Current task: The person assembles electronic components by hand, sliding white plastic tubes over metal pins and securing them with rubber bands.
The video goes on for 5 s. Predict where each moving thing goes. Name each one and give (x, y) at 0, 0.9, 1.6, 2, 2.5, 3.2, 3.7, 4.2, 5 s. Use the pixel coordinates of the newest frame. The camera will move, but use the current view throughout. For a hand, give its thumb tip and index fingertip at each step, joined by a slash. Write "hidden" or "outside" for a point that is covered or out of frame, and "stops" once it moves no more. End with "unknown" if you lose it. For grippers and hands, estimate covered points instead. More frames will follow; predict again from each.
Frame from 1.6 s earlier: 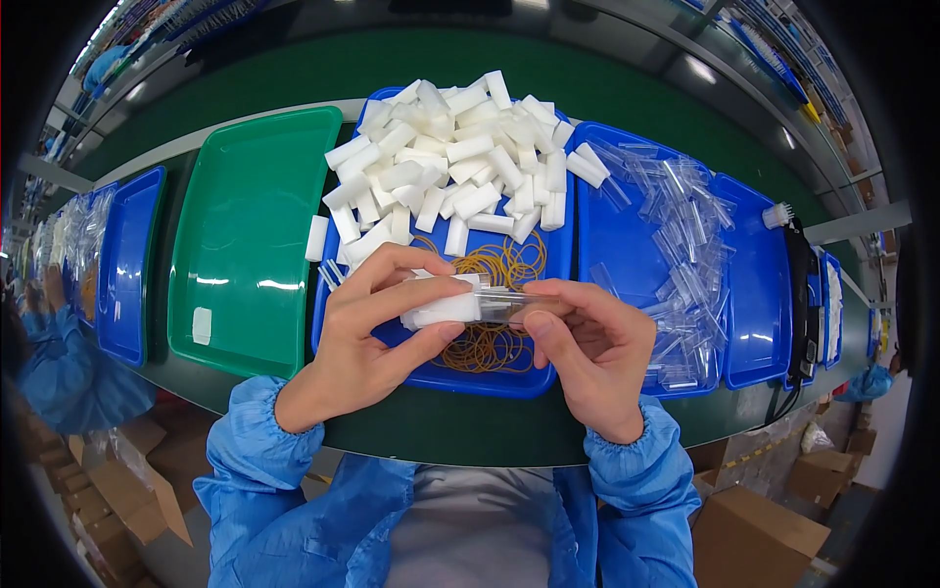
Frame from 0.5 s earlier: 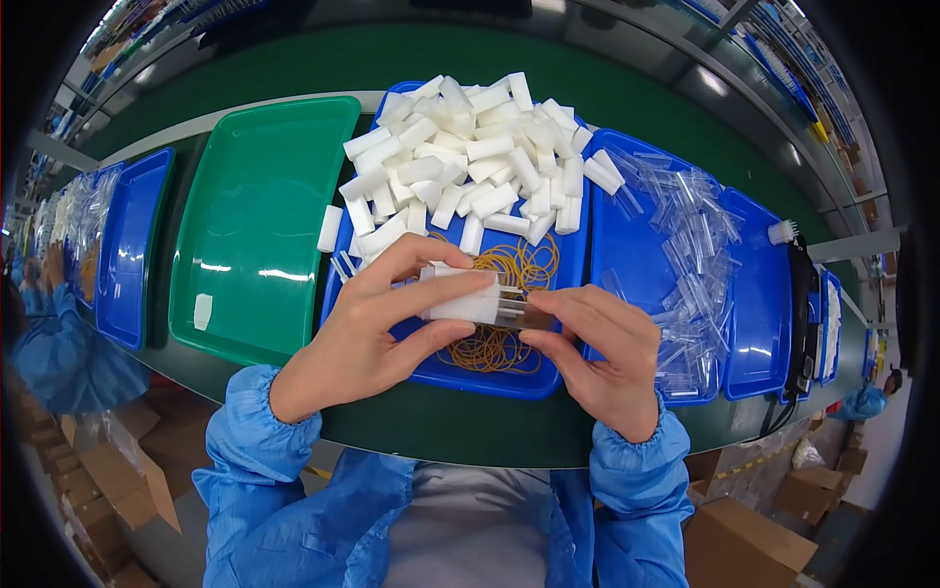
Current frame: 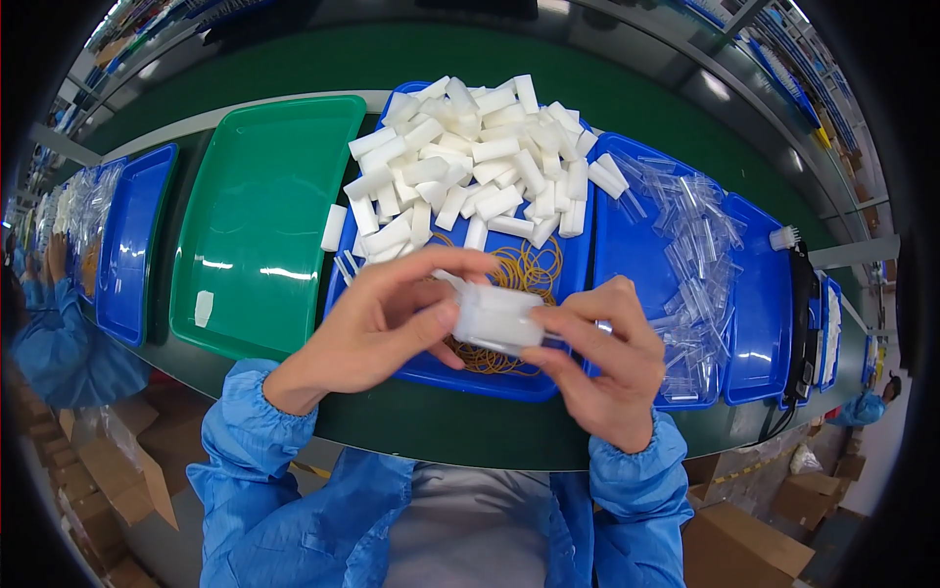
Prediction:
pin assembly with white tubes: (496, 316) (483, 291) (476, 290) (473, 288) (472, 304) (466, 299) (466, 296) (467, 298) (497, 318)
clear plastic sleeve: (619, 288) (619, 288) (565, 301) (555, 302) (538, 315) (533, 309) (534, 308) (535, 312) (499, 321)
left hand: (459, 304)/(488, 262) (467, 315)/(479, 260) (461, 307)/(474, 268) (458, 298)/(478, 267) (474, 332)/(482, 289) (471, 325)/(479, 287) (471, 325)/(480, 286) (471, 330)/(479, 289) (462, 305)/(493, 270)
right hand: (530, 353)/(542, 313) (610, 305)/(617, 264) (574, 306)/(575, 282) (565, 309)/(570, 283) (550, 332)/(553, 299) (540, 322)/(547, 295) (538, 321)/(545, 294) (530, 332)/(540, 291) (512, 360)/(522, 315)

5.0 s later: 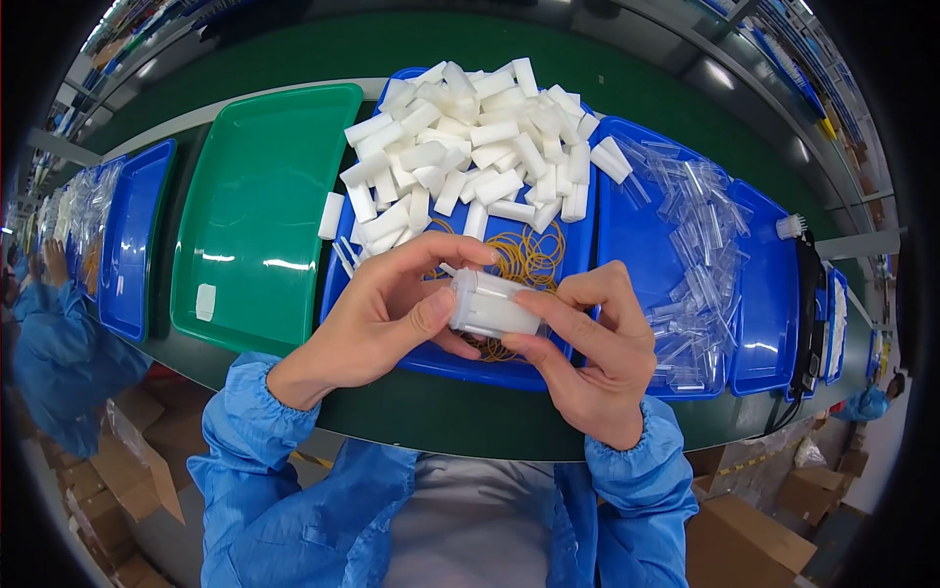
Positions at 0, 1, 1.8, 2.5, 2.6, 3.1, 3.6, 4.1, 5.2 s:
pin assembly with white tubes: (495, 304) (439, 241) (474, 286) (481, 269) (474, 236) (520, 236) (535, 332) (509, 352) (497, 330)
yellow rubber band: hidden (519, 283) (537, 313) (473, 273) (468, 276) (547, 281) (548, 333) hidden (500, 315)
left hand: (457, 291)/(490, 255) (425, 241)/(423, 210) (461, 290)/(458, 253) (459, 283)/(463, 235) (459, 253)/(452, 216) (520, 263)/(482, 219) (524, 365)/(517, 322) (524, 381)/(556, 302) (528, 333)/(553, 326)
right hand: (512, 348)/(520, 301) (540, 293)/(538, 296) (491, 373)/(541, 263) (495, 341)/(491, 327) (491, 377)/(462, 382) (480, 443)/(626, 292) (588, 279)/(573, 246) (486, 387)/(506, 319) (495, 380)/(525, 284)

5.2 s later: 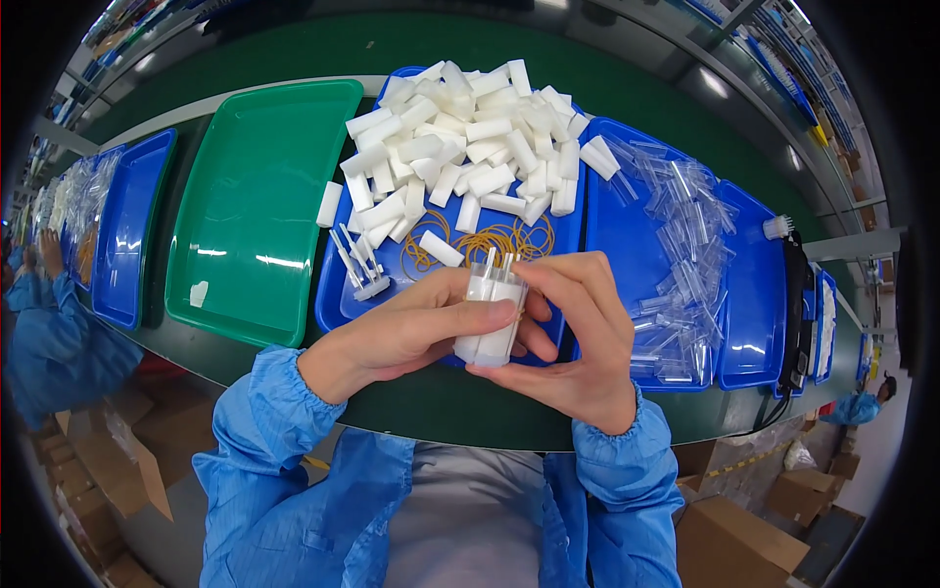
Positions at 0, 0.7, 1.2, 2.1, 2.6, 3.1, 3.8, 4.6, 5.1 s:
pin assembly with white tubes: (489, 313) (510, 311) (508, 299) (516, 310) (513, 304) (512, 280) (762, 228) (767, 226) (770, 224)
yellow rubber band: (492, 298) (515, 308) (512, 302) hidden hidden hidden hidden hidden hidden
left hand: (519, 315)/(543, 312) (514, 279)/(539, 287) (523, 290)/(523, 270) (526, 305)/(516, 282) (526, 293)/(523, 276) (528, 316)/(535, 268) (504, 330)/(513, 262) (519, 330)/(531, 301) (388, 298)/(377, 275)
right hand: (486, 365)/(517, 267) (500, 348)/(528, 266) (492, 344)/(521, 258) (492, 348)/(525, 271) (489, 352)/(526, 257) (487, 347)/(545, 244) (758, 221)/(773, 222) (721, 206)/(731, 197) (450, 267)/(460, 248)

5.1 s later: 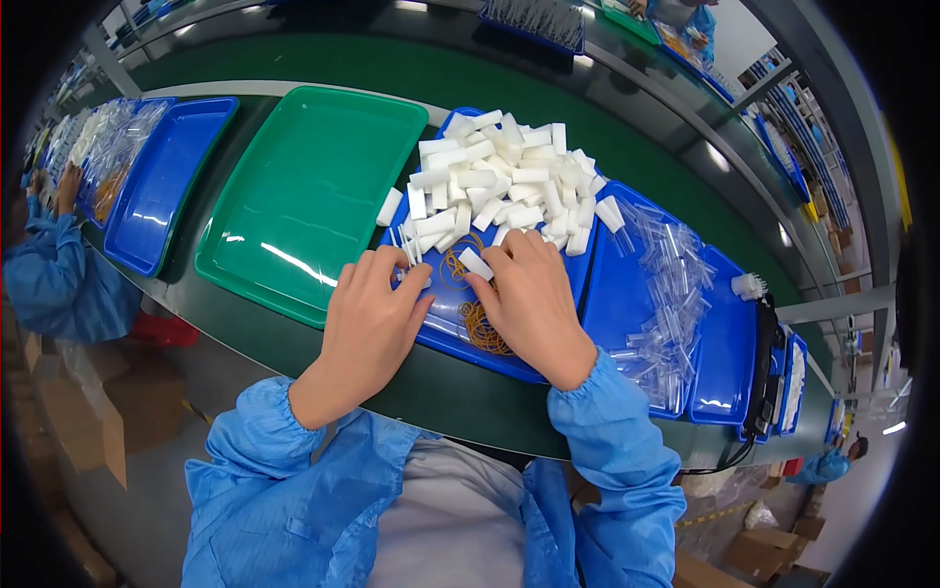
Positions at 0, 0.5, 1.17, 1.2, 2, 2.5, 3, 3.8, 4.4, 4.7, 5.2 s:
round white base with metal pins: (410, 260) (413, 254) (527, 260) (527, 261) (525, 279) (532, 289) (530, 275) (461, 168) (515, 237) (520, 259) (520, 262)
white plastic tube: (476, 265) (500, 268) (595, 277) (595, 278) (578, 289) (556, 298) (542, 280) (477, 167) (522, 250) (527, 274) (525, 275)
left hand: (424, 297)/(421, 274) (400, 257)/(399, 244) (497, 250)/(516, 239) (495, 253)/(512, 241) (498, 272)/(509, 266) (508, 294)/(519, 283) (507, 277)/(514, 265) (448, 165)/(456, 155) (492, 254)/(496, 211) (495, 279)/(503, 238) (495, 281)/(505, 240)
right hand: (480, 281)/(490, 266) (510, 286)/(515, 275) (604, 282)/(599, 267) (602, 282)/(596, 267) (591, 288)/(574, 278) (571, 295)/(558, 280) (556, 302)/(562, 268) (471, 246)/(467, 226) (602, 269)/(597, 259) stops

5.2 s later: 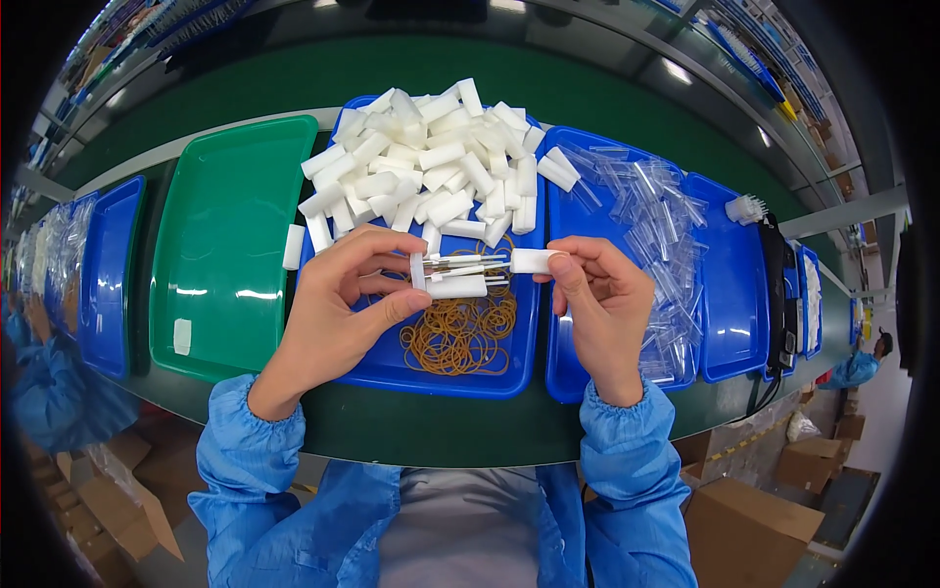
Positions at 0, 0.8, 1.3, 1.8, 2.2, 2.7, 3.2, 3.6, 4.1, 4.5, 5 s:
round white base with metal pins: (448, 272) (459, 289) (450, 272) (454, 276) (337, 168) (336, 182) (424, 251) (435, 267) (447, 285) (446, 281) (439, 271)
white plastic tube: (457, 288) (470, 309) hidden hidden hidden hidden hidden hidden hidden hidden hidden
white plastic tube: (538, 262) (503, 292) (480, 270) (471, 276) (348, 168) (345, 178) (434, 264) (443, 281) (454, 301) (452, 297) (446, 287)
white plastic tube: hidden hidden hidden hidden hidden (383, 284) (523, 292) (530, 280) (535, 292) (520, 292) (536, 284)
left hand: (426, 301)/(426, 248) (439, 315)/(441, 262) (439, 304)/(437, 253) (444, 302)/(446, 259) (326, 202)/(312, 161) (304, 181)/(327, 165) (404, 261)/(407, 224) (415, 278)/(418, 240) (425, 297)/(431, 256) (425, 292)/(430, 253) (420, 284)/(423, 245)
right hand: (555, 253)/(547, 244) (518, 294)/(514, 263) (511, 292)/(512, 258) (501, 302)/(501, 263) (429, 301)/(419, 275) (408, 299)/(379, 276) (518, 300)/(519, 278) (538, 287)/(528, 266) (543, 283)/(541, 274) (531, 291)/(529, 268) (539, 285)/(544, 275)

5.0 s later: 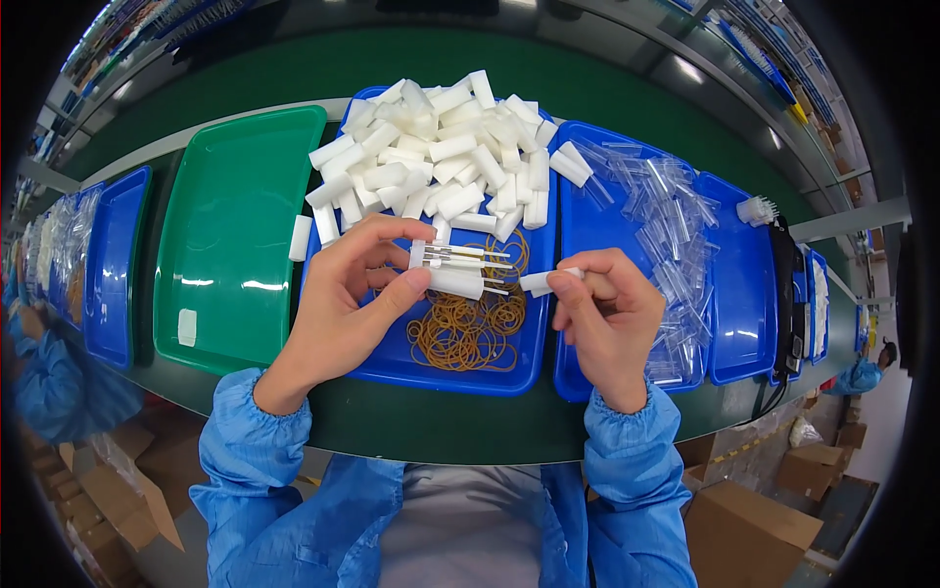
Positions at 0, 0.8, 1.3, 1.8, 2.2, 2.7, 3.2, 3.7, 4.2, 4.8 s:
round white base with metal pins: (448, 265) (448, 265) (452, 267) (465, 283) (468, 280) (470, 283) (422, 233) (427, 245) (429, 239) (422, 232)
white plastic tube: (455, 281) (456, 278) (460, 280) (472, 301) (477, 303) hidden hidden hidden hidden hidden
white plastic tube: (546, 281) (535, 273) (542, 273) (528, 285) (500, 288) (486, 294) (431, 240) (436, 256) (440, 253) (434, 245)
white plastic tube: (571, 165) (571, 165) (571, 165) (571, 165) (571, 165) (571, 165) (571, 165) (571, 165) (571, 165) (548, 219)
left hand: (429, 277)/(433, 238) (429, 286)/(432, 234) (432, 292)/(432, 234) (443, 306)/(444, 253) (446, 309)/(449, 255) (451, 309)/(454, 258) (396, 239)/(406, 207) (404, 242)/(407, 210) (408, 248)/(409, 211) (403, 241)/(405, 206)
right hand: (549, 282)/(555, 271) (550, 264)/(551, 272) (555, 265)/(557, 270) (539, 282)/(541, 284) (526, 292)/(523, 279) (520, 293)/(504, 285) (541, 244)/(554, 232) (548, 225)/(559, 227) (554, 228)/(568, 222) (551, 222)/(547, 187)

